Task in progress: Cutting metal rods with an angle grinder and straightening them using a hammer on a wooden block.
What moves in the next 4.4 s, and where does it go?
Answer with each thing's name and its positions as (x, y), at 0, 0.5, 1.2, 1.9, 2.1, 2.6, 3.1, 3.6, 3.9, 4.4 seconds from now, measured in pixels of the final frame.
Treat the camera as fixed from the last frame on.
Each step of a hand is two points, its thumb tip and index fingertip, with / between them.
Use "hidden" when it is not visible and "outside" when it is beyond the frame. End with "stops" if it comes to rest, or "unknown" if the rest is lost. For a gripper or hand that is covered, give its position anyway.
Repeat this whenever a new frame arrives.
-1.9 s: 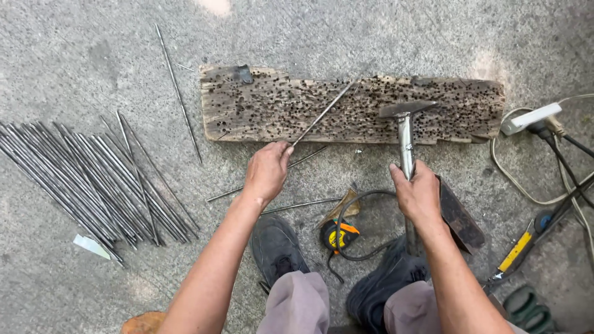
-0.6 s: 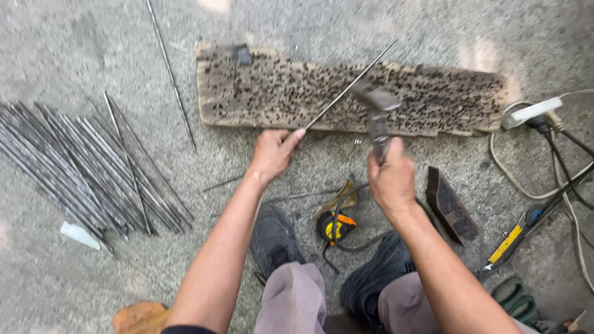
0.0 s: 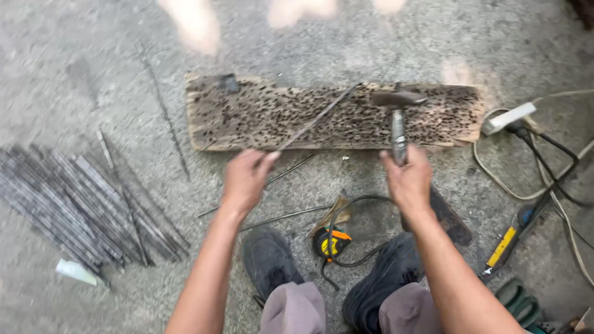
pitted wooden block: (334, 116) (353, 108) (331, 49) (346, 73) (386, 87) (409, 111) (409, 111) (409, 111) (421, 100) (435, 91)
steel-handled hammer: (399, 144) (489, 125) (497, 40) (485, 61) (490, 70) (394, 171) (361, 179) (414, 176) (435, 142) (417, 172)
thin metal rod: (316, 119) (252, 61) outside (241, 46) (296, 54) (329, 123) (340, 124) (349, 123) (374, 117) (396, 76)
left hand: (273, 154)/(271, 168) (219, 128)/(224, 136) (156, 68)/(169, 93) (231, 118)/(237, 135) (276, 137)/(283, 153) (276, 151)/(271, 167) (276, 148)/(265, 166) (278, 151)/(265, 169) (306, 152)/(293, 167) (306, 114)/(303, 125)
right hand: (387, 157)/(399, 163) (461, 125)/(471, 128) (495, 15)/(490, 25) (470, 70)/(484, 66) (476, 80)/(516, 69) (376, 172)/(386, 183) (348, 181)/(355, 187) (383, 164)/(387, 172) (404, 132)/(407, 138) (390, 151)/(388, 157)

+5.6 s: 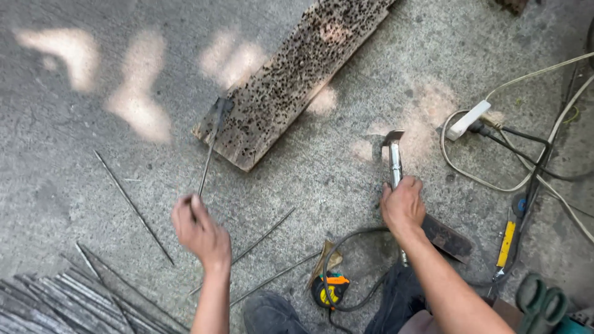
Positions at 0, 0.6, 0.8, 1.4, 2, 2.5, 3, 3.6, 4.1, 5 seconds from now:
pitted wooden block: (302, 67) (307, 66) (316, 55) (302, 61) (335, 75) (347, 83) (321, 74) (269, 132) stops
steel-handled hammer: (397, 186) (357, 193) (357, 193) (357, 193) (357, 193) (357, 193) (357, 193) (371, 183) (370, 195) (333, 178)
thin metal rod: (210, 153) (184, 176) (184, 176) (184, 176) (184, 176) (184, 176) (184, 176) (173, 185) (130, 199) (276, 154)
dark wedge-shaped block: (445, 238) (430, 228) (434, 224) (295, 159) (335, 140) (305, 177) hidden hidden hidden hidden
left hand: (197, 195)/(201, 191) (278, 163)/(227, 99) (275, 156)/(238, 89) (283, 167)/(242, 97) (283, 191)/(256, 127) (291, 191)/(266, 124) (295, 185)/(268, 125) (186, 228)/(174, 234) (181, 180)/(194, 174) (265, 179)/(265, 177)
right hand: (386, 182)/(401, 183) (443, 256)/(454, 232) (452, 253)/(461, 234) (300, 179)/(313, 155) (333, 116)/(347, 122) (288, 187)/(311, 164) (311, 195)/(333, 170) (364, 182)/(373, 187) (364, 186)/(376, 191) (339, 183)/(347, 194)

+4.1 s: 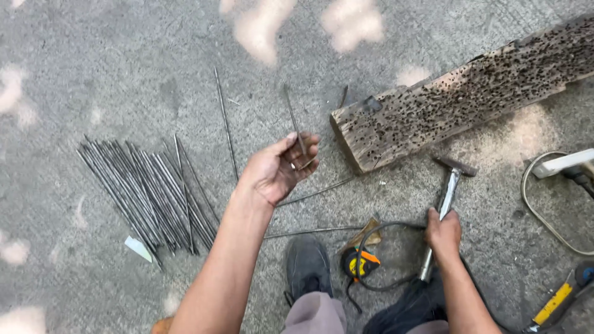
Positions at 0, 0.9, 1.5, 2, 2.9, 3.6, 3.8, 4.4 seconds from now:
steel-handled hammer: (443, 213) (442, 179) (433, 173) (406, 184) (460, 204) (434, 190) (427, 186) (449, 179)
thin metal rod: (296, 125) (407, 136) (410, 130) (416, 127) (459, 121) (414, 132) (415, 131) (415, 138)
left hand: (290, 132)/(302, 130) (349, 160)/(349, 159) (354, 157)/(350, 157) (359, 157)/(354, 160) (438, 140)/(450, 154) (360, 173)/(355, 170) (363, 170)/(359, 170) (363, 178)/(359, 177)
right hand: (432, 204)/(440, 214) (426, 189)/(429, 202) (422, 177)/(426, 194) (395, 194)/(405, 212) (454, 193)/(450, 217) (423, 192)/(425, 212) (409, 191)/(418, 214) (438, 180)/(441, 200)

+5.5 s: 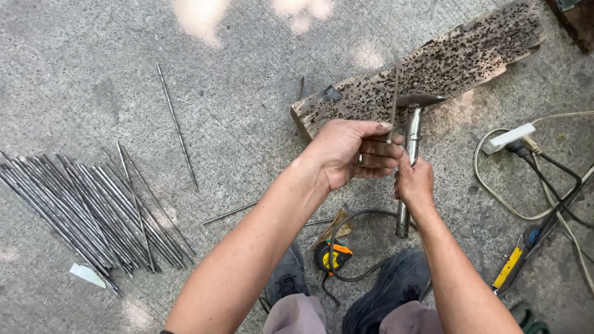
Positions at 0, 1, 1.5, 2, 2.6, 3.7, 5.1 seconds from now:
steel-handled hammer: (408, 160) (418, 151) (419, 140) (393, 152) (402, 173) (414, 140) (383, 174)
thin metal rod: (394, 104) (364, 111) (362, 116) (366, 107) (391, 94) (355, 115) (203, 118)
left hand: (384, 126)/(394, 138) (324, 161)/(319, 160) (322, 162)/(317, 163) (325, 157)/(320, 158) (388, 119)/(386, 132) (318, 164)/(317, 163) (202, 240)/(194, 234)
right hand: (404, 150)/(401, 170) (410, 147)/(411, 166) (410, 137)/(408, 153) (378, 159)/(387, 175) (394, 168)/(394, 187) (403, 141)/(401, 157) (375, 171)/(377, 188)

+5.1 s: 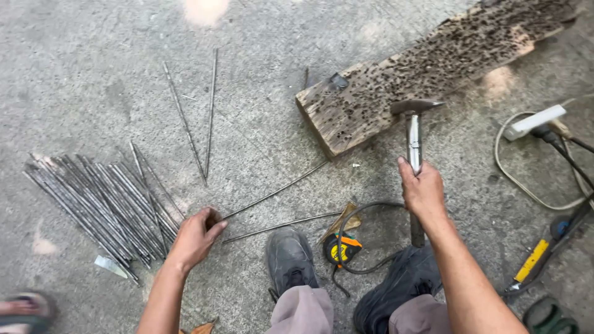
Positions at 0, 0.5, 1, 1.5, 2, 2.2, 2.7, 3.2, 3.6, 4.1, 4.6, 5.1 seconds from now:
steel-handled hammer: (415, 165) (425, 166) (461, 157) (468, 127) (482, 119) (442, 132) (412, 144) (434, 157) (429, 189) (448, 163) (412, 126) (419, 123)
thin metal rod, slightly bent: (277, 192) (263, 225) (395, 92) (410, 93) (417, 95) (412, 94) (418, 79) (439, 72) (472, 57) (380, 97) (356, 110) (361, 97)
left hand: (227, 225)/(219, 219) (227, 244)/(229, 246) (334, 142)/(329, 139) (342, 136)/(340, 145) (342, 138)/(339, 147) (342, 137)/(338, 147) (345, 131)/(340, 143) (367, 127)/(366, 140) (442, 110)/(450, 126) (313, 147)/(312, 153) (297, 164)/(293, 178) (304, 156)/(302, 166)
right hand: (406, 161)/(408, 180) (413, 162)/(416, 177) (452, 147)/(448, 164) (458, 130)/(453, 143) (459, 117)/(459, 133) (427, 135)/(436, 150) (406, 156)/(419, 168) (420, 157)/(420, 172) (424, 173)/(420, 189) (439, 155)/(436, 168) (404, 131)/(412, 143) (406, 135)/(415, 149)

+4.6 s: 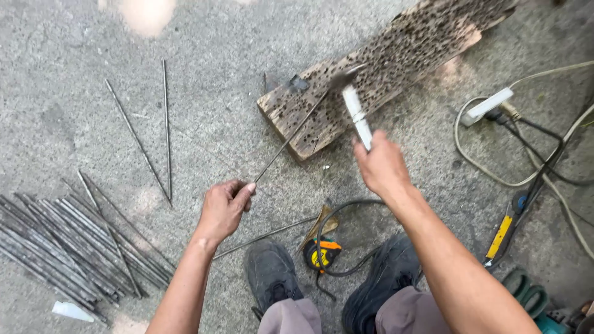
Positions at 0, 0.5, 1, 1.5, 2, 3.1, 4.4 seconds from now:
pitted wooden block: (388, 68) (388, 68) (414, 58) (400, 49) (386, 69) stops
steel-handled hammer: (364, 132) (371, 127) (404, 103) (390, 95) (376, 158) (348, 158) (343, 181)
thin metal rod, slightly bent: (299, 128) (301, 115) (328, 49) (315, 47) (327, 106) (342, 74) (338, 98)
left hand: (252, 188)/(251, 201) (257, 178)/(258, 188) (289, 100)/(290, 99) (281, 107)/(280, 106) (283, 167)/(286, 174) (298, 140)/(301, 160) (295, 155)/(295, 166)
right hand: (357, 138)/(367, 149) (359, 141)/(370, 154) (377, 101)/(388, 110) (364, 95)/(376, 102) (366, 163)/(370, 174) (344, 169)/(352, 177) (327, 189)/(339, 193)

